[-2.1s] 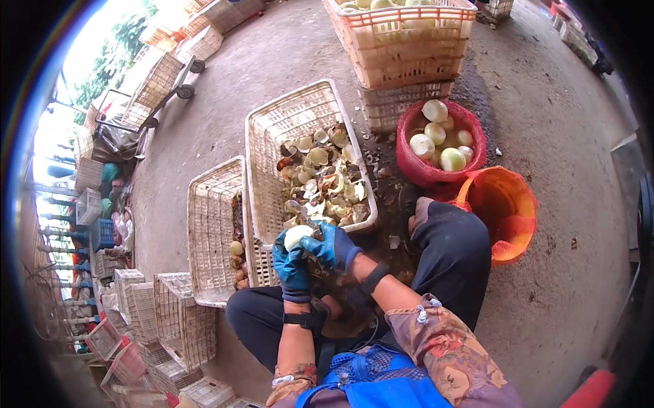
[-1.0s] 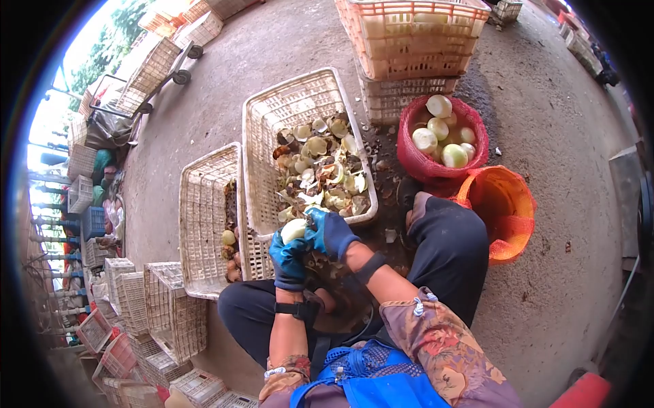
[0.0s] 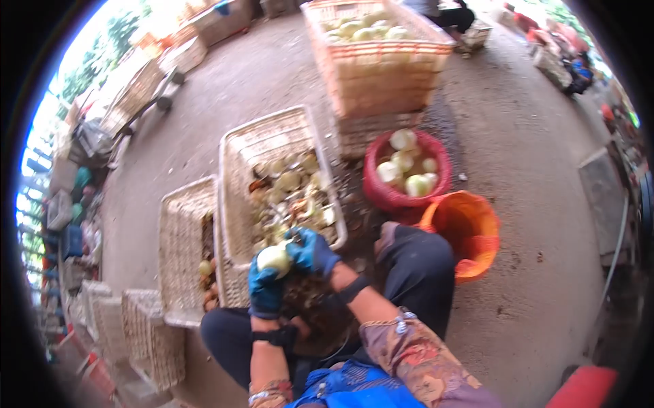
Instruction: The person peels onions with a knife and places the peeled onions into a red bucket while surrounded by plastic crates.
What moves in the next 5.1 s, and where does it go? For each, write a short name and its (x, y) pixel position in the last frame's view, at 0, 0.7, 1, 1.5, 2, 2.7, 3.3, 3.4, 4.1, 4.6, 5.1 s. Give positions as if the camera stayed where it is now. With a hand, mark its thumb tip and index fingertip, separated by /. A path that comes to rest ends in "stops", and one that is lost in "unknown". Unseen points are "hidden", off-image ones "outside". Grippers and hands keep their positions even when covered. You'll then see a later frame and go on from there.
peeled pale onion: (273, 261) (386, 164) (424, 151) stops
onion with dark blemishes: hidden hidden hidden hidden hidden hidden hidden (237, 243) (168, 285) (226, 279) (232, 275)
curved paring knife: hidden hidden hidden (333, 248) (304, 220) (297, 203) (289, 208) (287, 207) (238, 268) (245, 247) (264, 267)
left hand: (273, 270)/(272, 251) (380, 154)/(389, 159) (332, 144)/(345, 151) (159, 294)/(166, 297) (205, 261)/(205, 263) (246, 216)/(232, 206) (242, 243)/(241, 233) (244, 250)/(240, 243) (158, 294)/(164, 278) (240, 303)/(202, 259) (237, 283)/(235, 265)
right hand: (287, 245)/(286, 236) (333, 228)/(328, 229) (320, 228)/(317, 231) (321, 233)/(319, 224) (297, 225)/(302, 214) (288, 215)/(299, 210) (280, 220)/(290, 214) (279, 219)/(289, 214) (237, 281)/(231, 265) (245, 289)/(232, 264) (270, 282)/(268, 263)

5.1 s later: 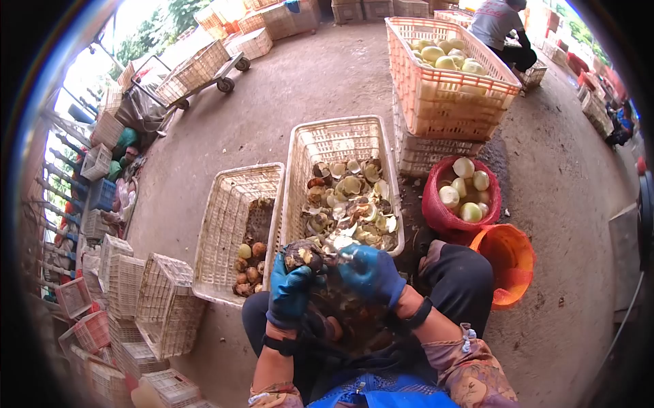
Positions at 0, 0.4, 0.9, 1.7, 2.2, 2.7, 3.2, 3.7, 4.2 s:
onion with dark blemishes: (304, 258) (303, 264) (313, 268) (315, 263) (317, 263) (315, 259) (320, 259) (321, 255) (332, 243)
curved paring knife: (335, 257) (323, 272) (328, 278) (331, 270) (329, 270) (325, 257) (328, 253) (338, 253) (350, 254)
left hand: (308, 267)/(307, 249) (307, 272)/(303, 250) (318, 278)/(312, 256) (298, 274)/(306, 259) (310, 271)/(313, 253) (313, 268)/(310, 251) (318, 259)/(311, 249) (314, 256)/(315, 250) (323, 247)/(328, 236)
right hand: (339, 273)/(339, 255) (338, 283)/(342, 276) (337, 274)/(335, 264) (345, 275)/(337, 253) (344, 272)/(335, 253) (342, 269)/(335, 250) (341, 266)/(340, 251) (341, 265)/(338, 251) (355, 235)/(362, 231)

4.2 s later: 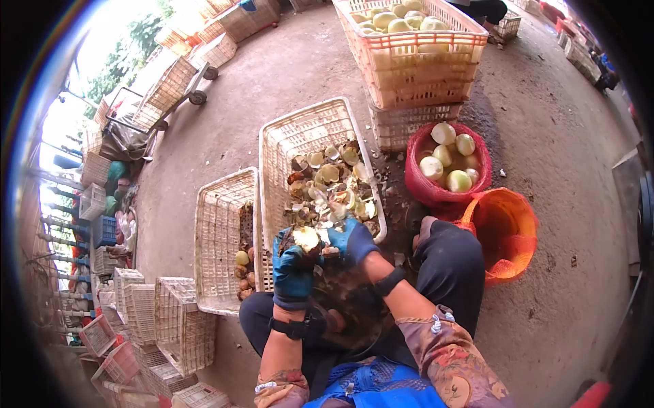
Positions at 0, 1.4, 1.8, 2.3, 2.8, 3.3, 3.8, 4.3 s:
onion with dark blemishes: (302, 244) (312, 256) (303, 255) (316, 255) (303, 246) (316, 240) (305, 243) (298, 252)
curved paring knife: (328, 250) (323, 239) (321, 254) (321, 242) (334, 240) (338, 216) (328, 237) (312, 260)
left hand: (293, 250)/(298, 237) (304, 264)/(306, 239) (282, 262)/(298, 243) (304, 261)/(311, 242) (298, 256)/(296, 232) (316, 257)/(303, 228) (298, 252)/(294, 231) (294, 265)/(286, 243)
right hand: (329, 230)/(339, 223) (329, 238)/(330, 235) (333, 255)/(333, 251) (338, 245)/(338, 241) (326, 252)/(321, 247) (328, 248)/(323, 227) (326, 251)/(324, 229) (330, 265)/(312, 242)

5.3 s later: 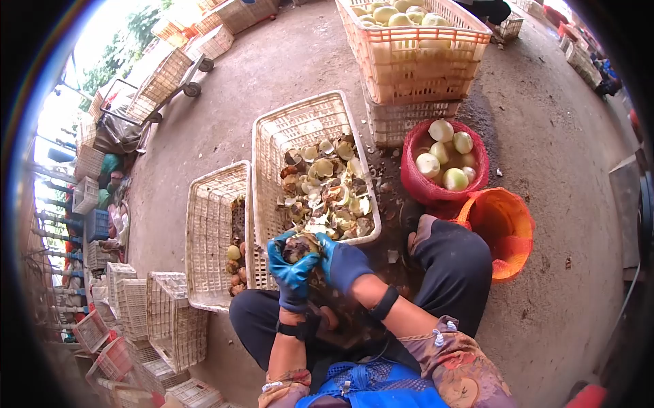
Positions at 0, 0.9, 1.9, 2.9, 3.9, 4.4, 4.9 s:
onion with dark blemishes: (300, 250) (301, 243) (297, 246) (295, 249) (314, 248) (308, 249) (310, 257)
curved paring knife: (316, 241) (328, 217) (305, 225) (320, 246) (331, 242) (317, 229) (321, 224)
left hand: (313, 255)/(295, 237) (290, 253)/(292, 229) (298, 256)/(290, 230) (296, 252)/(288, 237) (317, 255)/(303, 240) (307, 254)/(300, 236) (313, 262)/(306, 242)
right hand: (326, 260)/(320, 237) (329, 226)/(334, 215) (314, 249)/(312, 228) (330, 252)/(326, 232) (340, 249)/(337, 241) (320, 248)/(314, 242) (323, 246)/(322, 245)

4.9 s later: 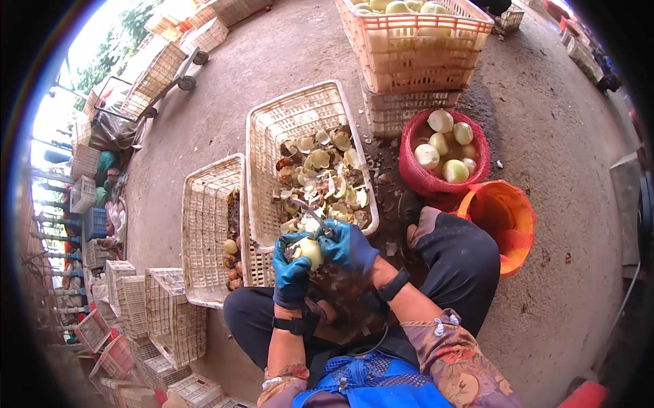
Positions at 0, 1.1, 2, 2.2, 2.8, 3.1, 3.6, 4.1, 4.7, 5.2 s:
onion with dark blemishes: (306, 253) (304, 245) (319, 235) (314, 236) (307, 240) (304, 246) (304, 241) (325, 264) (344, 263) (335, 270)
curved paring knife: (317, 218) (319, 215) (334, 225) (327, 224) (323, 207) (312, 212) (314, 220) (317, 228) (366, 202) (387, 197)
left hand: (308, 259)/(301, 238) (312, 256)/(290, 221) (325, 245)/(309, 222) (322, 233)/(308, 222) (301, 241)/(295, 222) (297, 241)/(302, 231) (298, 240)/(297, 227) (313, 245)/(301, 228) (318, 262)/(317, 256) (353, 269)/(343, 255)
right hand: (319, 241)/(318, 241) (321, 237)/(315, 235) (332, 233)/(333, 223) (325, 238)/(325, 229) (321, 231)/(315, 224) (315, 240)/(308, 229) (312, 233)/(312, 219) (320, 238)/(320, 225) (349, 207)/(351, 190) (368, 219)/(374, 199)

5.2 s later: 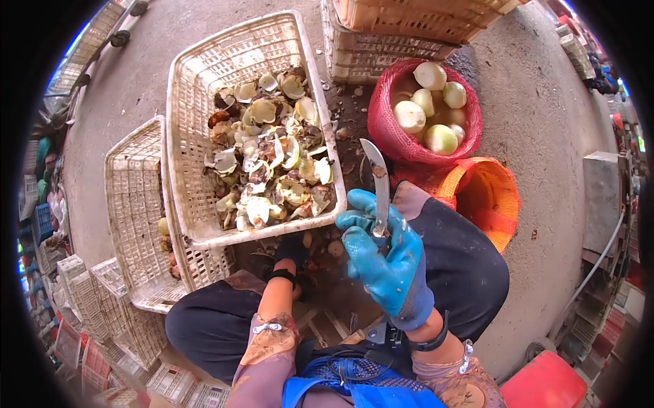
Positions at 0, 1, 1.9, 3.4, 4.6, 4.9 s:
onion with dark blemishes: (292, 267) (264, 372) (241, 377) (249, 360) (508, 232) hidden
curved paring knife: (381, 199) (284, 332) (267, 351) (270, 324) (559, 231) (506, 231)
left hand: (307, 242)/(294, 226) (278, 373)/(265, 313) (258, 369)/(242, 332) (257, 352)/(234, 315) (494, 225)/(492, 221) (333, 188)/(338, 163)
right hand: (351, 236)/(357, 198) (292, 354)/(268, 324) (291, 348)/(278, 341) (269, 340)/(252, 319) (532, 245)/(529, 215) (464, 283)/(469, 206)

